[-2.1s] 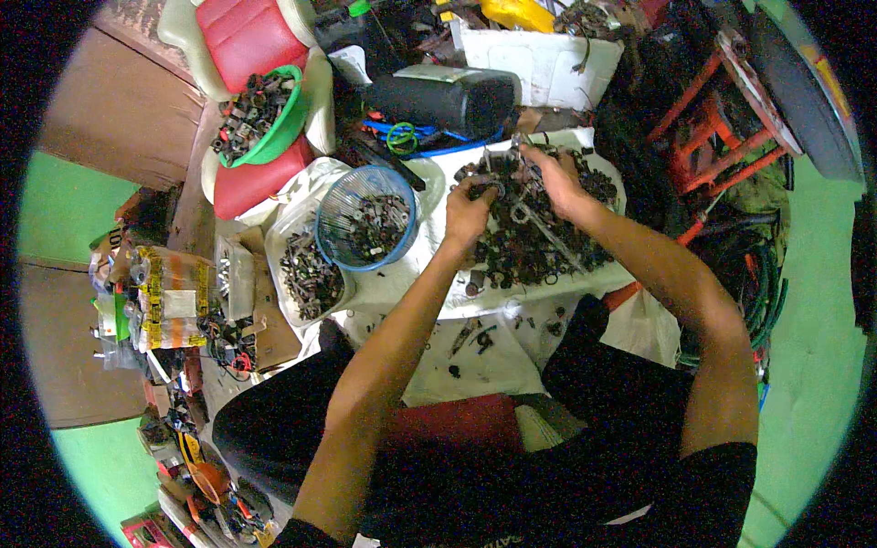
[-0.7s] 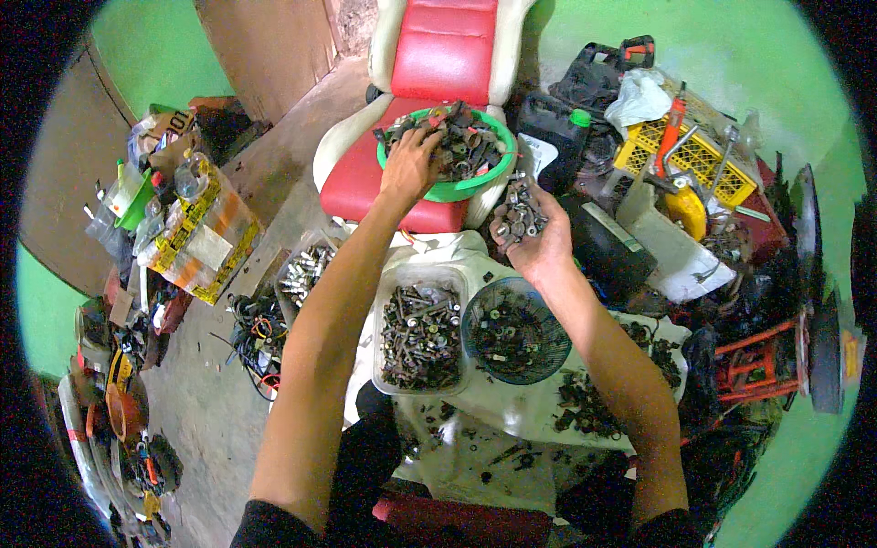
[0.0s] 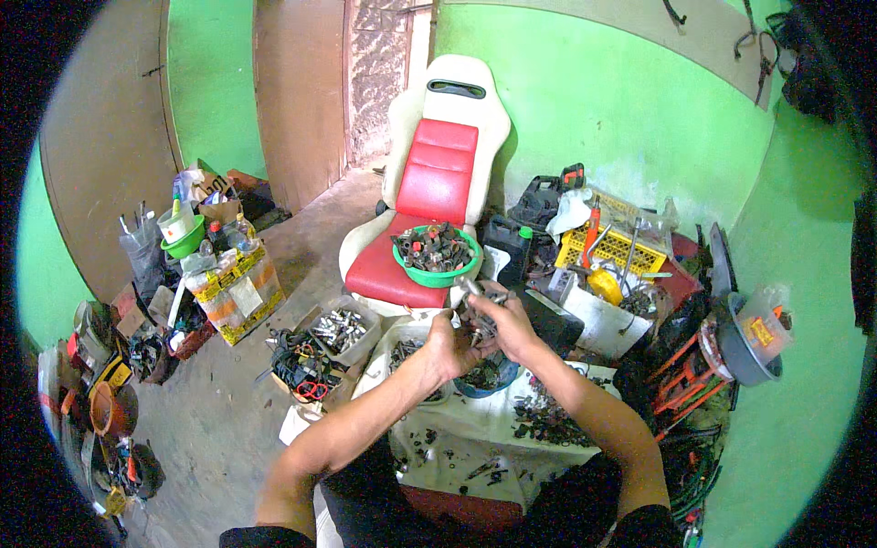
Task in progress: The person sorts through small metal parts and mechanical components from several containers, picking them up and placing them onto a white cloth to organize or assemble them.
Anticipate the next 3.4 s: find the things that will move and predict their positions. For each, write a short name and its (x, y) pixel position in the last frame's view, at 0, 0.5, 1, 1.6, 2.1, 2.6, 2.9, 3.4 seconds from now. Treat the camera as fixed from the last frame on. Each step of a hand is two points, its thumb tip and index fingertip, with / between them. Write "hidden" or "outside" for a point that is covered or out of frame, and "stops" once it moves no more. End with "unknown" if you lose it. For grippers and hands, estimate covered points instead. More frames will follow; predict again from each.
handful of metal bolts and nuts: (478, 321) (446, 342) (438, 347) (440, 344) (443, 334) (438, 337) (430, 344) (421, 361)
left hand: (452, 304)/(487, 308) (429, 317)/(454, 309) (420, 326)/(443, 308) (426, 326)/(450, 314) (424, 316)/(454, 307) (414, 332)/(438, 315) (407, 332)/(431, 318) (404, 342)/(426, 334)
right hand: (473, 297)/(469, 289) (437, 366)/(433, 319) (418, 358)/(437, 302) (447, 308)/(446, 318) (466, 288)/(463, 281) (468, 311)/(464, 297) (454, 337)/(450, 323) (430, 348)/(428, 330)

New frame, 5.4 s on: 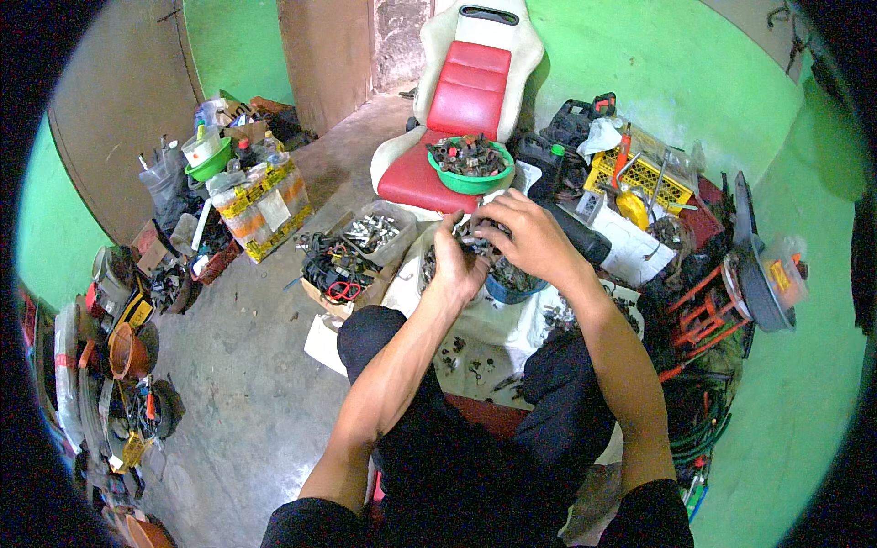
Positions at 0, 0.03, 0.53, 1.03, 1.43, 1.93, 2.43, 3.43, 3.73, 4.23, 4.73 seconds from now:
handful of metal bolts and nuts: (473, 240) (473, 240) (473, 235) (473, 236) (480, 236) (481, 234) (490, 238) (480, 218) (448, 232) (466, 237) (470, 238)
left hand: (458, 213)/(482, 211) (459, 212)/(482, 210) (457, 210)/(483, 209) (455, 211)/(481, 210) (458, 212)/(484, 209) (458, 209)/(486, 206) (469, 210)/(496, 210) (435, 206)/(472, 192) (427, 223)/(456, 206) (440, 224)/(467, 208) (445, 210)/(480, 214)
right hand: (485, 233)/(483, 218) (485, 233)/(483, 218) (486, 226)/(488, 216) (484, 231)/(488, 220) (489, 200)/(489, 193) (493, 214)/(493, 201) (499, 199)/(497, 195) (511, 197)/(489, 201) (468, 217)/(474, 208) (498, 190)/(504, 196) (486, 243)/(487, 216)

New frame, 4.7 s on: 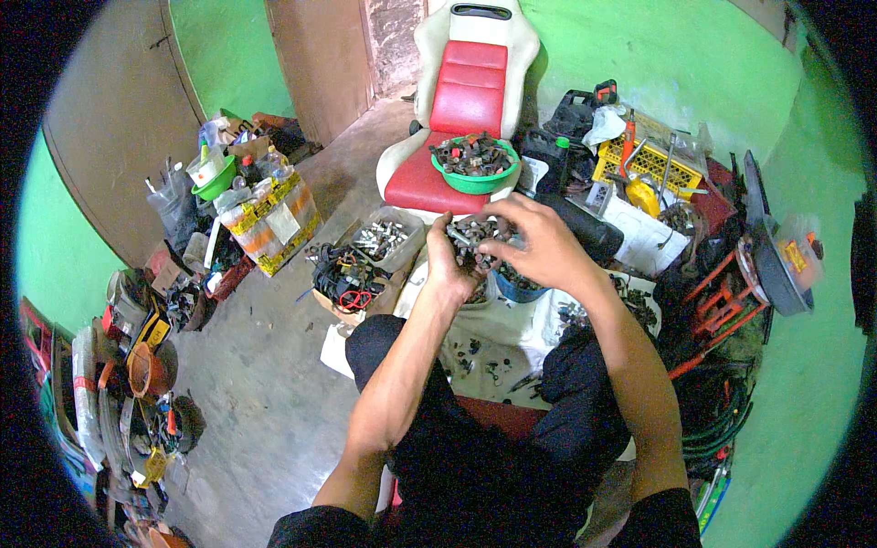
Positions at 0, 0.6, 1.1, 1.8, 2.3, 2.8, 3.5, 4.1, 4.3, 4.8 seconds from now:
handful of metal bolts and nuts: (474, 240) (472, 243) (464, 247) (457, 236) (467, 239) (486, 251) (488, 253) (481, 248) stops
left hand: (447, 214)/(483, 215) (447, 217)/(480, 217) (438, 219)/(473, 218) (413, 217)/(446, 213) (446, 208)/(475, 204) (468, 214)/(498, 215) (454, 207)/(502, 220) (449, 208)/(488, 215) (450, 211)/(488, 218) (443, 213)/(483, 217)
right hand: (488, 245)/(488, 217) (480, 240)/(483, 220) (502, 209)/(496, 217) (480, 230)/(485, 217) (470, 215)/(471, 195) (478, 228)/(477, 219) (484, 230)/(485, 218) (482, 244)/(480, 229) (483, 242)/(482, 230) (487, 236)/(489, 227)

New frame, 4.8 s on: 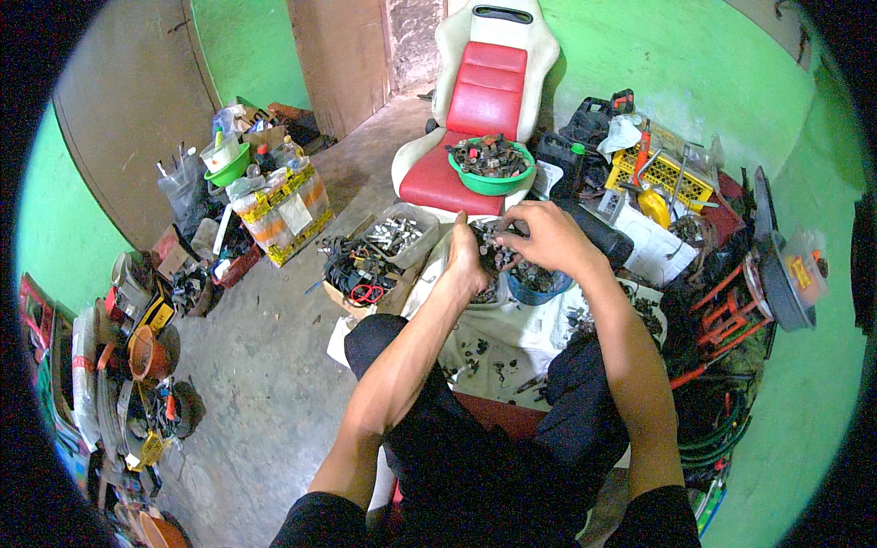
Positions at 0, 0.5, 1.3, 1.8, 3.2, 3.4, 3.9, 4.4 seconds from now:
handful of metal bolts and nuts: (495, 247) (499, 250) (457, 254) (464, 238) (465, 218) (465, 218) (460, 216) (468, 217)
left hand: (464, 210)/(503, 217) (465, 215)/(503, 220) (421, 228)/(453, 221) (438, 210)/(475, 207) (443, 193)/(464, 189) stops
right hand: (508, 236)/(510, 227) (513, 197)/(506, 200) (501, 218)/(488, 218) (485, 239)/(482, 219) (481, 236)/(488, 204) (476, 233)/(481, 203) (478, 229)/(479, 208) (489, 206)/(493, 190)

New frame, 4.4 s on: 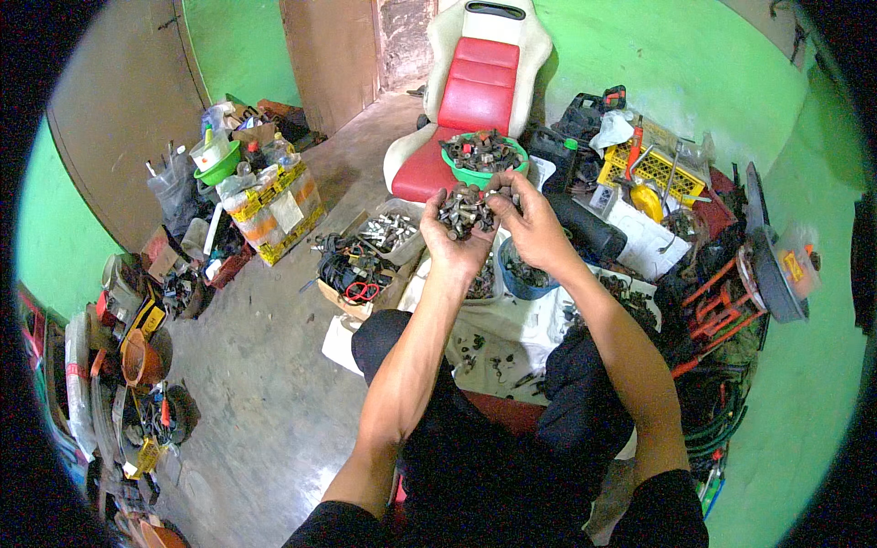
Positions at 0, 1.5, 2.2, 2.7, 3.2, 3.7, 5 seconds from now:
handful of metal bolts and nuts: (465, 212) (454, 214) (441, 220) (456, 213) (462, 213) (460, 213) (465, 221)
left hand: (439, 191)/(458, 186) (425, 198)/(442, 193) (416, 205)/(434, 197) (431, 192)/(453, 181) (433, 192)/(461, 177) (427, 194)/(456, 177) (439, 199)/(470, 188)
right hand: (488, 201)/(490, 185) (483, 208)/(479, 208) (485, 230)/(472, 225) (524, 196)/(521, 187) (492, 220)/(492, 192) (489, 227)/(494, 199) (486, 213)/(500, 198)

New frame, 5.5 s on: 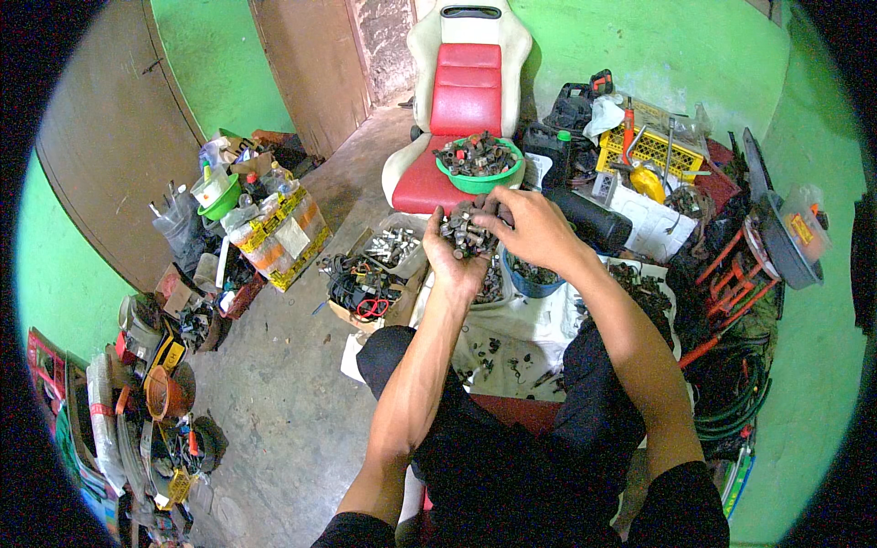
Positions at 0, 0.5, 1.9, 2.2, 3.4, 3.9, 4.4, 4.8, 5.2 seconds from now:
handful of metal bolts and nuts: (466, 232) (465, 229) (454, 227) (442, 227) (436, 232) (459, 226) (457, 228) (456, 230) (449, 230)
left hand: (439, 210)/(466, 198) (436, 210)/(459, 199) (424, 213)/(454, 195) (412, 214)/(441, 194) (407, 221)/(428, 208) (437, 200)/(462, 196) (432, 199)/(463, 192) (428, 206)/(460, 188) (425, 213)/(459, 194)
right hand: (481, 219)/(495, 209) (496, 188)/(493, 206) (475, 223)/(474, 217) (470, 215)/(463, 216) (490, 203)/(480, 200) (481, 223)/(479, 202) (503, 172)/(490, 176) (480, 194)/(480, 193) (471, 242)/(466, 218)

